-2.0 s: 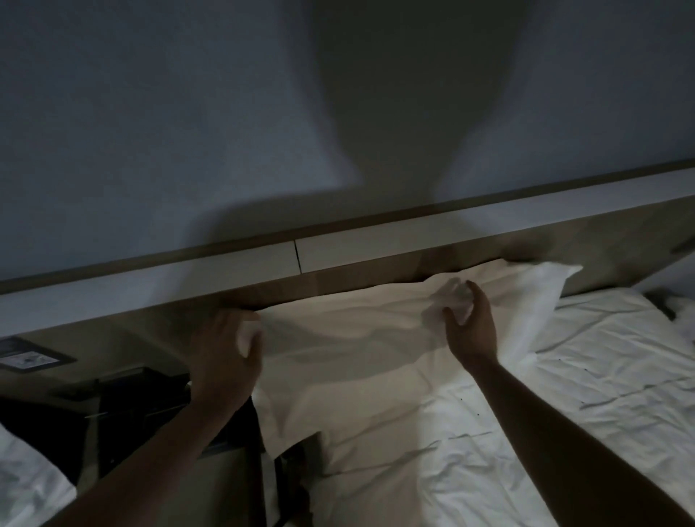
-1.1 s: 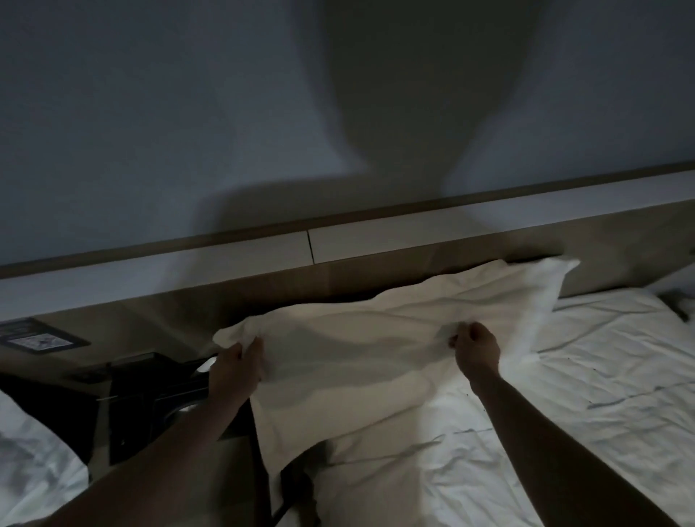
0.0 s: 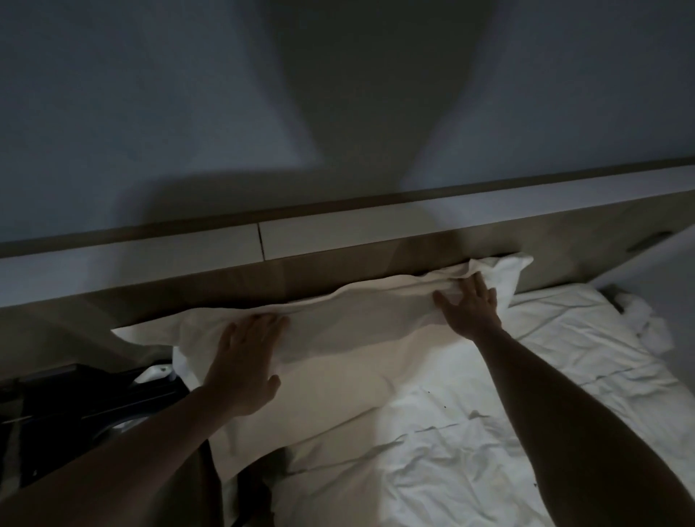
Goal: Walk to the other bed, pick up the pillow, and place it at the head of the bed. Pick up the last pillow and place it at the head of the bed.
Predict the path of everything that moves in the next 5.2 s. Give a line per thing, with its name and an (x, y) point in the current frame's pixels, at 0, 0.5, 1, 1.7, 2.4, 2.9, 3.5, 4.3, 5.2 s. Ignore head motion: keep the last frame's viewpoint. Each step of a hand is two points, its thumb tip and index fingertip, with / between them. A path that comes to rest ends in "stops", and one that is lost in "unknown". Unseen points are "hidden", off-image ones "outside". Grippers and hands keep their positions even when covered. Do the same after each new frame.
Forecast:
white pillow with flanged edges: (342, 359) (338, 357) (333, 357) outside stops
left hand: (284, 373)/(283, 314) (276, 376)/(278, 319) (253, 392)/(265, 330) outside unknown
right hand: (435, 293)/(462, 278) (450, 302)/(484, 288) (409, 330)/(443, 307) outside unknown

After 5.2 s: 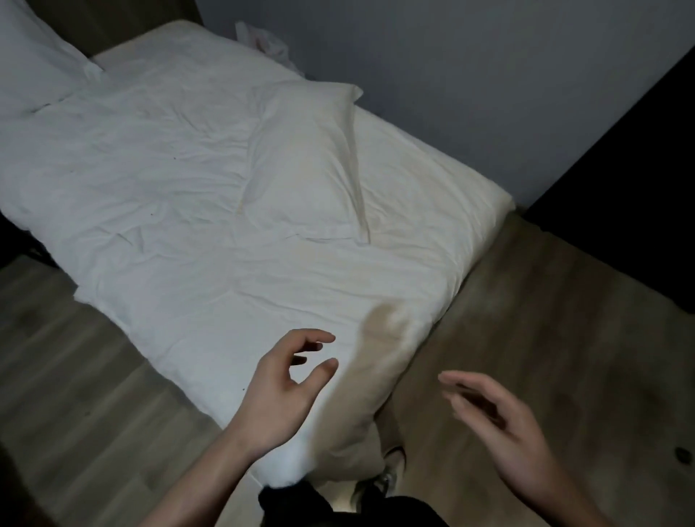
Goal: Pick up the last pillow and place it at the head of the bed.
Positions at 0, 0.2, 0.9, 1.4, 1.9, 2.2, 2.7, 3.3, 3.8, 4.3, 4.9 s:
plump white pillow: (304, 161) (304, 161) (304, 161) (304, 161) (304, 161) (304, 163) (301, 166) (410, 172) (432, 166) (425, 130) (413, 120)
left hand: (330, 360)/(333, 343) (347, 352)/(349, 335) (413, 225)/(413, 213) (441, 199)/(437, 194) (412, 193)/(406, 195) (360, 194)/(349, 215) (347, 180)/(348, 200) (511, 124)/(524, 135) (492, 117)/(492, 119) (455, 81)/(444, 74) (420, 46)/(421, 52)
right hand: (454, 403)/(441, 383) (474, 379)/(464, 363) (513, 220)/(503, 210) (552, 162)/(543, 155) (504, 125)/(494, 124) (465, 134)/(458, 134) (444, 133)/(438, 133) (465, 122)/(464, 136) (488, 90)/(470, 95) (507, 28)/(514, 29) (444, 30)/(448, 26)

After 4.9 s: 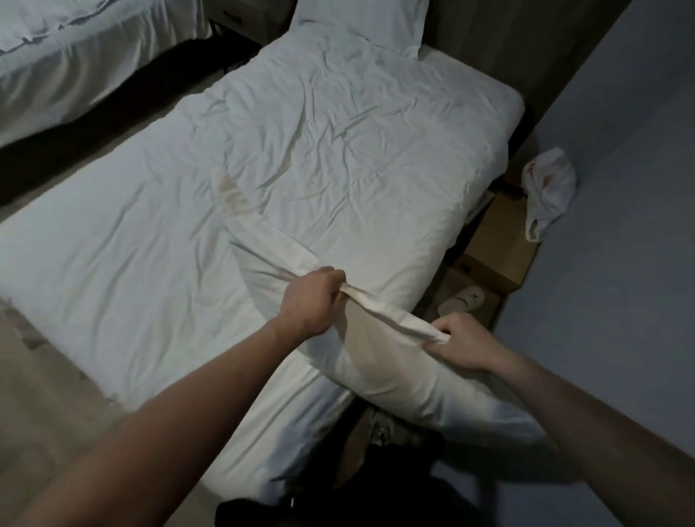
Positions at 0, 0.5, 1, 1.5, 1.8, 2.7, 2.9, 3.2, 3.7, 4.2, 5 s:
plump white pillow: (380, 353) (387, 338) (401, 276) (419, 216) (428, 196) (452, 141) (450, 138) (456, 137) (472, 107) (492, 85) (493, 81)
left hand: (349, 291)/(339, 294) (383, 260)/(371, 261) (342, 191)/(335, 200) (368, 108)/(360, 122) (393, 66)/(388, 80) (446, 11)/(442, 24) outside/(443, 6) outside outside outside outside
right hand: (430, 346)/(438, 353) (437, 280)/(445, 302) (456, 200)/(475, 216) (490, 119)/(519, 129) (507, 92)/(536, 97) (543, 35)/(570, 41) (547, 22)/(573, 28) (552, 7)/(578, 10) (548, 1)/outside outside outside

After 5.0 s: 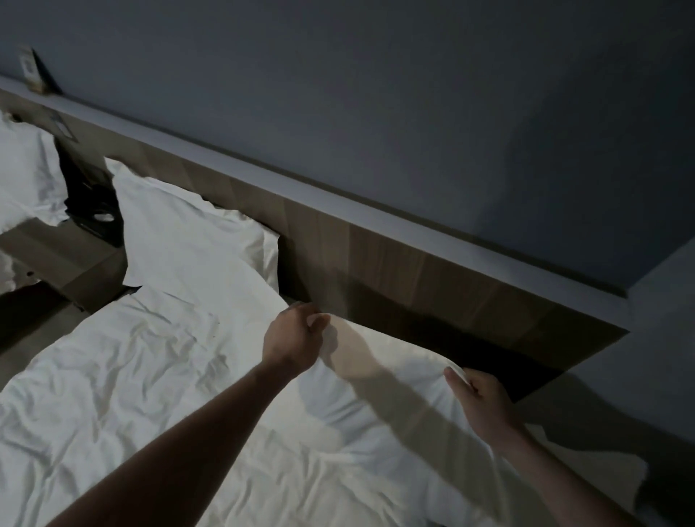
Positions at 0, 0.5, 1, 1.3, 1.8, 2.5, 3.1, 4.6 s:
plump white pillow: (391, 407) (411, 376) (409, 380) (403, 375) (409, 364) (426, 361) (413, 358) (398, 354)
left hand: (325, 310)/(325, 318) (366, 315)/(366, 296) (357, 310)/(358, 292) (356, 302)/(357, 300) (362, 284)/(359, 288) (367, 281)/(360, 267) (350, 294)/(361, 283) (328, 249)/(315, 273)
right hand: (446, 372)/(473, 396) (453, 318)/(453, 331) (469, 357)/(484, 344) (476, 355)/(475, 359) (492, 352)/(489, 349) (547, 381)/(580, 377) (544, 376)/(565, 387) (418, 340)/(431, 323)

